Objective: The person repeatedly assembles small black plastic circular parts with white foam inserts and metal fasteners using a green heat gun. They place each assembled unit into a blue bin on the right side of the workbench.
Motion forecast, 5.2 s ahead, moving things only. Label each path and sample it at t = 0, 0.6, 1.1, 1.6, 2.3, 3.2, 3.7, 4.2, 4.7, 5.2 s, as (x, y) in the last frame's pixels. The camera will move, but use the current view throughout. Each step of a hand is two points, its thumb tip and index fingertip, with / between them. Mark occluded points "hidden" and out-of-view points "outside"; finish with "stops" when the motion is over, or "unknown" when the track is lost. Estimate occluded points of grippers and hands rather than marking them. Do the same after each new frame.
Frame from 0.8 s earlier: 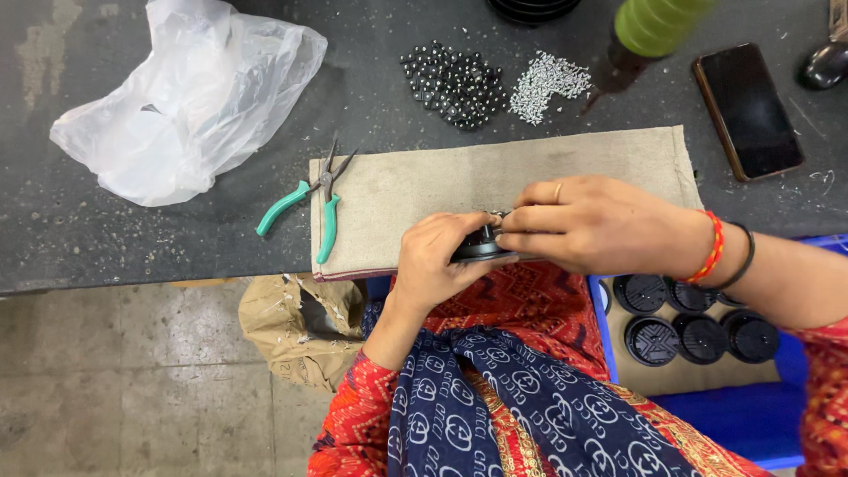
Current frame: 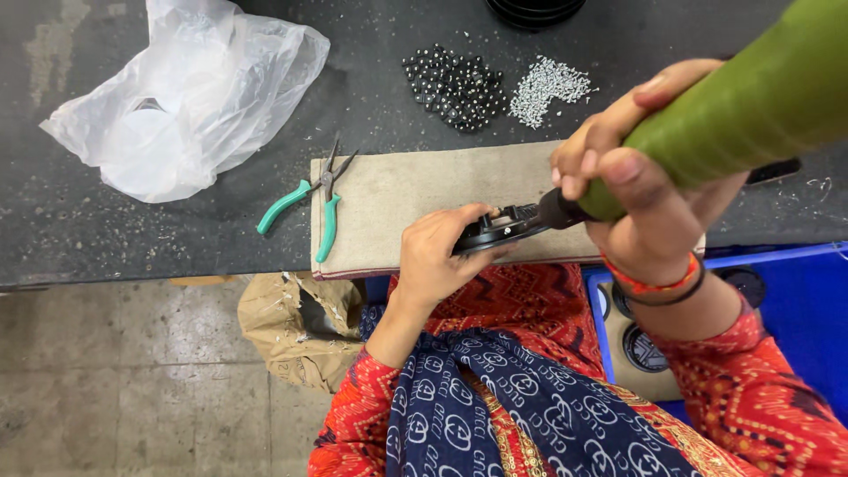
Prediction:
green electric screwdriver: (722, 117) (702, 119) (710, 125) (656, 40) outside stops
round black housing with white face: (498, 232) (497, 232) (502, 231) (495, 222) outside outside outside (753, 204) (503, 258) (520, 264)
left hand: (496, 246)/(486, 209) (503, 245)/(488, 209) (505, 246)/(489, 207) (490, 237)/(465, 202) (547, 273)/(546, 252) (506, 305)/(498, 294) (510, 302)/(501, 292) (540, 284)/(555, 263) (449, 262)/(463, 246) (464, 274)/(456, 235)
right hand: (617, 154)/(654, 107) (591, 161)/(622, 121) (566, 170)/(614, 123) (559, 172)/(582, 115) outside (828, 208)/outside outside (846, 224)/(838, 215) (565, 252)/(559, 210) (556, 278)/(556, 242)

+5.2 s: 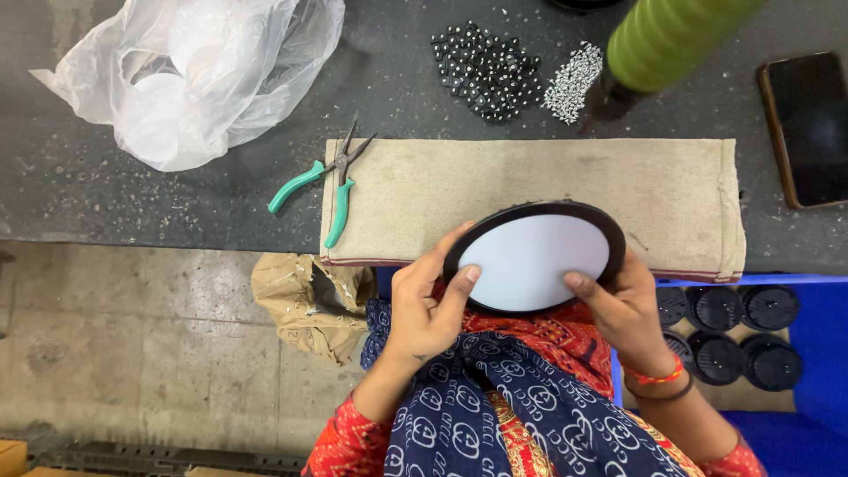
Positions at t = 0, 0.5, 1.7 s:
round black housing with white face: (534, 258) (502, 265) (642, 224)
left hand: (474, 266)/(469, 225) (405, 241)/(443, 224) (566, 246)/(567, 216)
right hand: (571, 274)/(575, 237) (555, 273)/(549, 263) (703, 253)/(689, 231)

